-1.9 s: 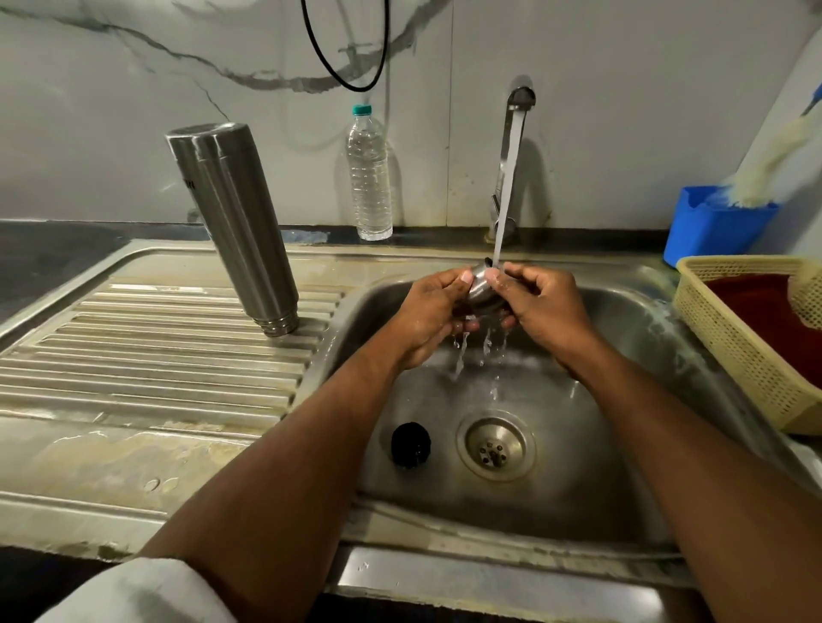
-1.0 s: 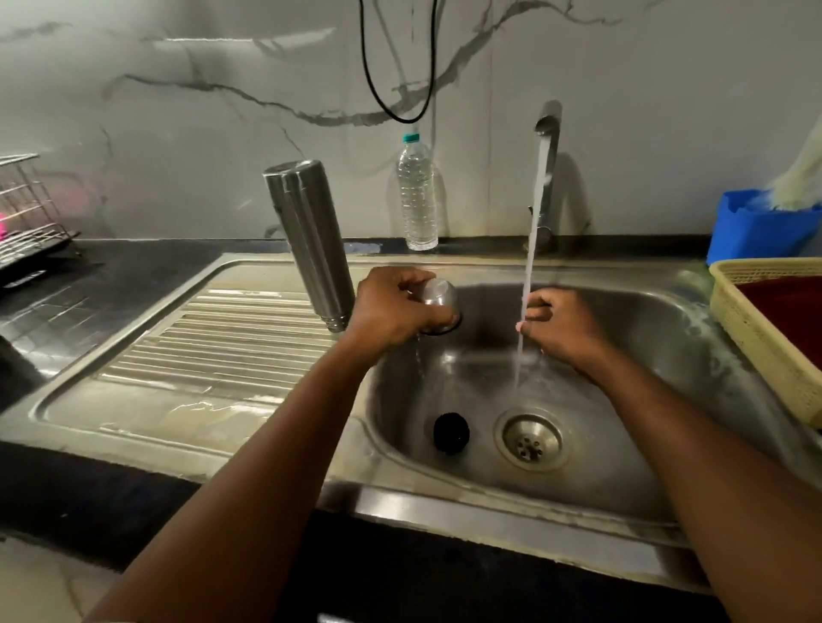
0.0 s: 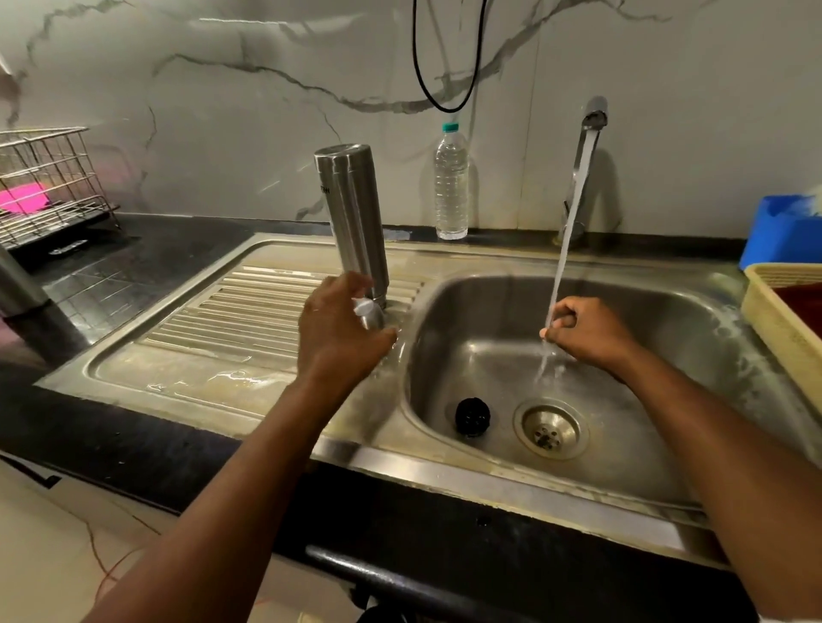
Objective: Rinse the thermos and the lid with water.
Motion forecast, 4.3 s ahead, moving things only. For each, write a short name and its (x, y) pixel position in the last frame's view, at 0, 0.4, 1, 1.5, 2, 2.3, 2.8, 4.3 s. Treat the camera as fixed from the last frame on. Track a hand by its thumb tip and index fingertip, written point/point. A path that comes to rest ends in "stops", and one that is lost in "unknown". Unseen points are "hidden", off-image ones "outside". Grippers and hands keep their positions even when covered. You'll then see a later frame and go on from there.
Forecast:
black thermos stopper: (471, 416) (471, 416) (476, 403) (550, 306) (559, 290) (557, 296) (556, 296) (568, 285)
left hand: (402, 333)/(374, 289) (492, 405)/(486, 367) (491, 410)/(480, 388) (538, 307)/(541, 297) (540, 294)/(540, 279) (540, 298)/(560, 285) (543, 291)/(551, 290) (549, 278)/(551, 285)
right hand: (543, 337)/(548, 324) (545, 335)/(555, 313) (551, 333)/(559, 319) (564, 301)/(562, 286) (566, 295)/(573, 271) (555, 296)/(565, 281) (572, 295)/(567, 274) (583, 290)/(574, 276)

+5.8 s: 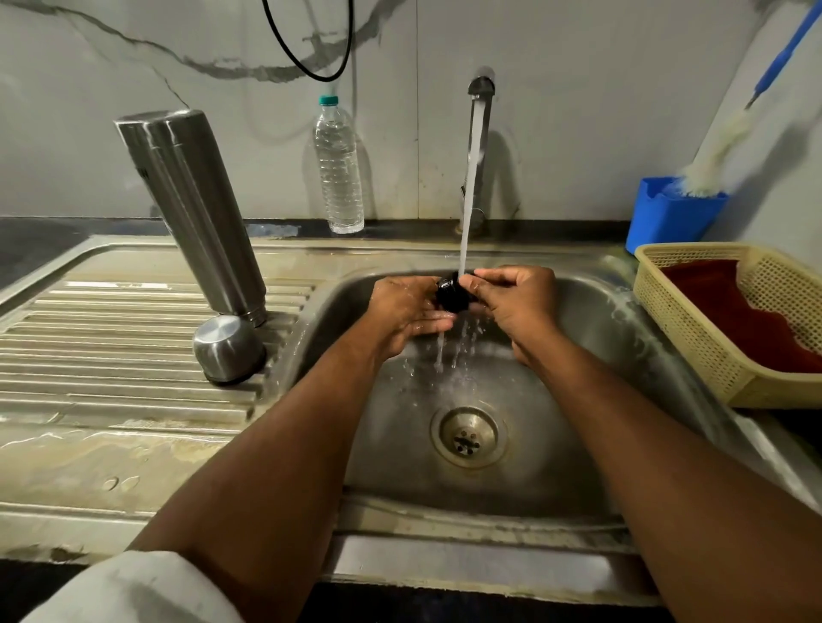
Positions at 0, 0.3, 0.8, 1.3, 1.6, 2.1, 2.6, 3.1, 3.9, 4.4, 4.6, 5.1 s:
black thermos stopper: (452, 294) (449, 297) (450, 290) (450, 286) (450, 280) (438, 294) (230, 354) (170, 423) (185, 411) stops
left hand: (432, 285)/(442, 288) (439, 283)/(445, 294) (440, 298)/(444, 286) (448, 277)/(441, 277) (452, 287)/(444, 279) (447, 304)/(422, 284) (250, 376)/(237, 331) (197, 444)/(177, 394) (433, 270)/(419, 250) (452, 207)/(455, 200) (450, 206)/(461, 200) (473, 192)/(472, 184)
right hand: (466, 283)/(475, 276) (464, 291)/(465, 273) (464, 294)/(466, 266) (461, 304)/(469, 278) (464, 301)/(470, 275) (457, 311)/(457, 295) (432, 338)/(437, 331) (435, 346)/(440, 339) (448, 310)/(459, 310) (458, 304)/(455, 306) (454, 308)/(451, 308) (466, 307)/(455, 304)

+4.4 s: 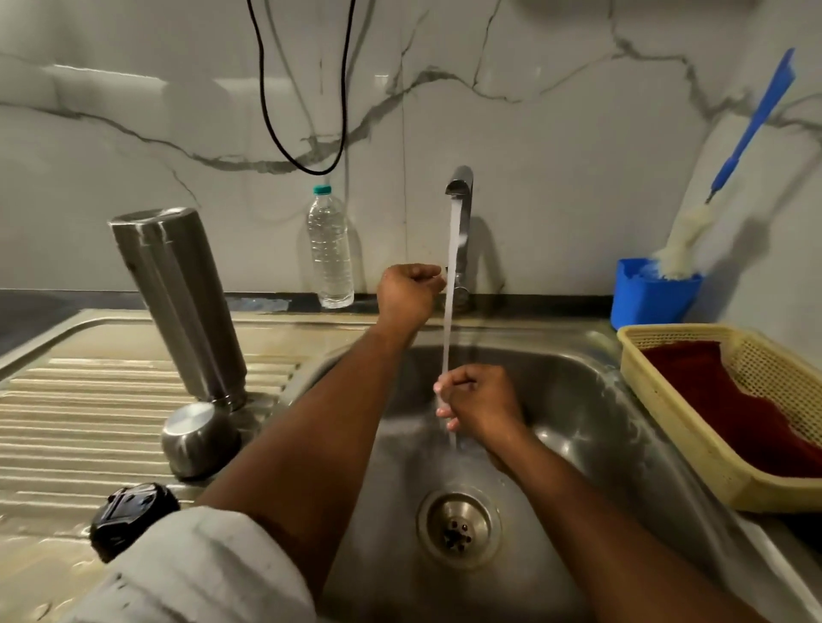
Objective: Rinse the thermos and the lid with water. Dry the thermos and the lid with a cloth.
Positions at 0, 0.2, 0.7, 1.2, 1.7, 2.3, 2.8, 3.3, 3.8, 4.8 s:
red cloth: (722, 406) (722, 406) (722, 406) (722, 406) (722, 406) (722, 406) (722, 406) (722, 406) (779, 436) (785, 436)
left hand: (437, 286)/(439, 280) (435, 285)/(445, 280) (456, 272)/(455, 265) (439, 379)/(437, 366) (435, 431)/(425, 405) (455, 414)/(432, 433) (460, 399)/(444, 343) (456, 405)/(458, 380) (452, 409)/(454, 389) (454, 407)/(454, 386)
right hand: (443, 385)/(440, 386) (439, 388)/(436, 388) (452, 387)/(440, 384) (466, 382)/(457, 378) (454, 421)/(457, 416) (460, 412)/(475, 385) (527, 345)/(536, 333) (665, 391)/(642, 345) (668, 392)/(661, 369) (694, 387)/(712, 359)

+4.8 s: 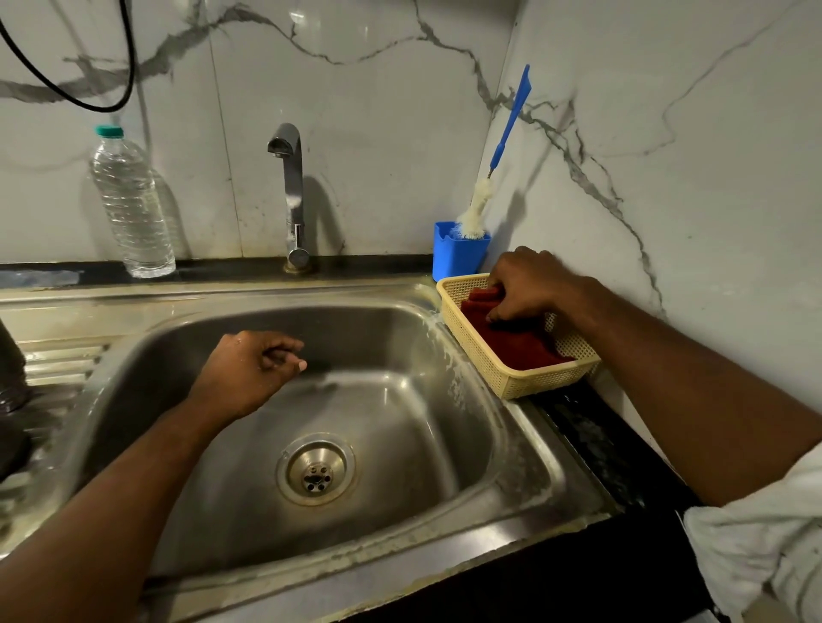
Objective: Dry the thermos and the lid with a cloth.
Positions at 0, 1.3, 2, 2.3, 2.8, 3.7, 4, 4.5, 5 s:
steel thermos body: (9, 370) (9, 370) (9, 370) (9, 370) (9, 370) outside (205, 296) (284, 352) (247, 319)
red cloth: (510, 334) (316, 332) (292, 341) (303, 341) (286, 335) (298, 326) (319, 313) (284, 265) (318, 371)
left hand: (302, 363)/(301, 344) (301, 328)/(304, 322) (287, 307)/(281, 303) (282, 312)/(282, 314) (184, 254)/(151, 208) (35, 239)/outside (229, 271)/(181, 254) (297, 331)/(289, 305) (245, 316)/(255, 293)
right hand: (484, 319)/(495, 297) (321, 302)/(318, 295) (298, 309)/(300, 315) (308, 297)/(304, 303) (292, 306)/(291, 292) (298, 304)/(307, 286) (324, 286)/(321, 269) (296, 294)/(295, 235) (313, 339)/(285, 348)

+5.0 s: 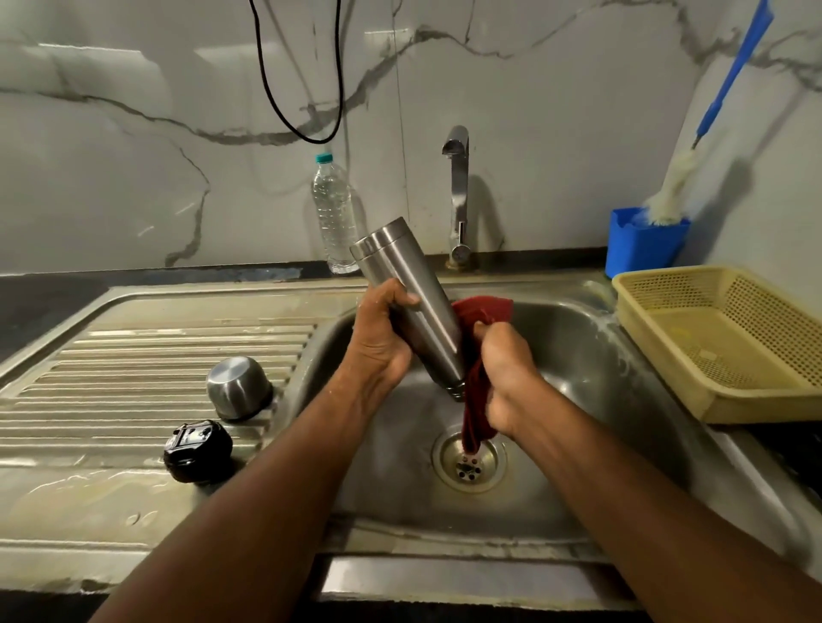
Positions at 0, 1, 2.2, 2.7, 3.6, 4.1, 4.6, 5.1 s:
steel thermos body: (415, 308) (423, 320) (432, 345) (462, 352) (422, 340) (450, 353) (441, 357) (422, 335)
red cloth: (479, 360) (466, 311) (469, 299) (505, 289) (461, 357) (489, 295) (481, 303) (458, 373)
left hand: (415, 305)/(424, 284) (419, 311)/(408, 281) (421, 263)/(437, 287) (455, 283)/(467, 307) (415, 271)/(421, 287) (452, 287)/(448, 304) (459, 287)/(445, 296) (408, 268)/(414, 275)
right hand: (472, 330)/(447, 337) (459, 302)/(434, 306) (453, 293)/(434, 289) (492, 274)/(468, 274) (454, 319)/(430, 333) (483, 281)/(459, 280) (473, 286)/(452, 286) (458, 316)/(426, 345)

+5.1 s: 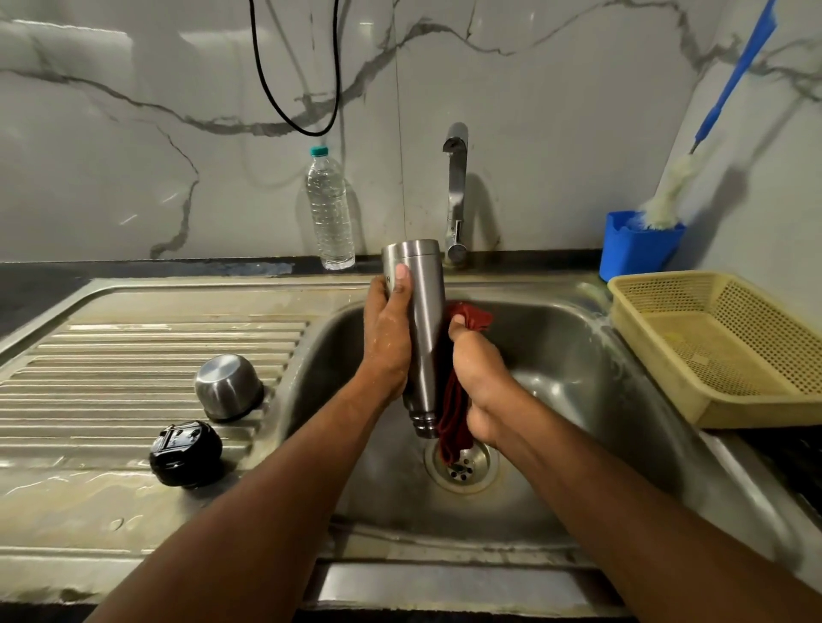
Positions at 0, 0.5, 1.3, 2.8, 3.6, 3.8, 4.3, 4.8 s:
steel thermos body: (419, 335) (431, 343) (425, 338) (425, 344) (442, 360) (434, 353) (445, 364) (421, 341)
red cloth: (455, 375) (466, 327) (467, 388) (450, 382) (481, 305) (474, 293) (481, 305) (457, 393)
left hand: (406, 267)/(411, 274) (428, 271)/(418, 291) (400, 268)/(405, 269) (431, 274)/(425, 289) (443, 275)/(448, 295) (447, 279)/(432, 291) (454, 280)/(450, 297) (410, 267)/(413, 286)
right hand: (455, 317)/(422, 346) (466, 290)/(432, 308) (458, 328)/(427, 348) (466, 322)/(432, 336) (479, 277)/(443, 290) (462, 279)/(434, 289) (480, 274)/(444, 291) (458, 326)/(424, 346)

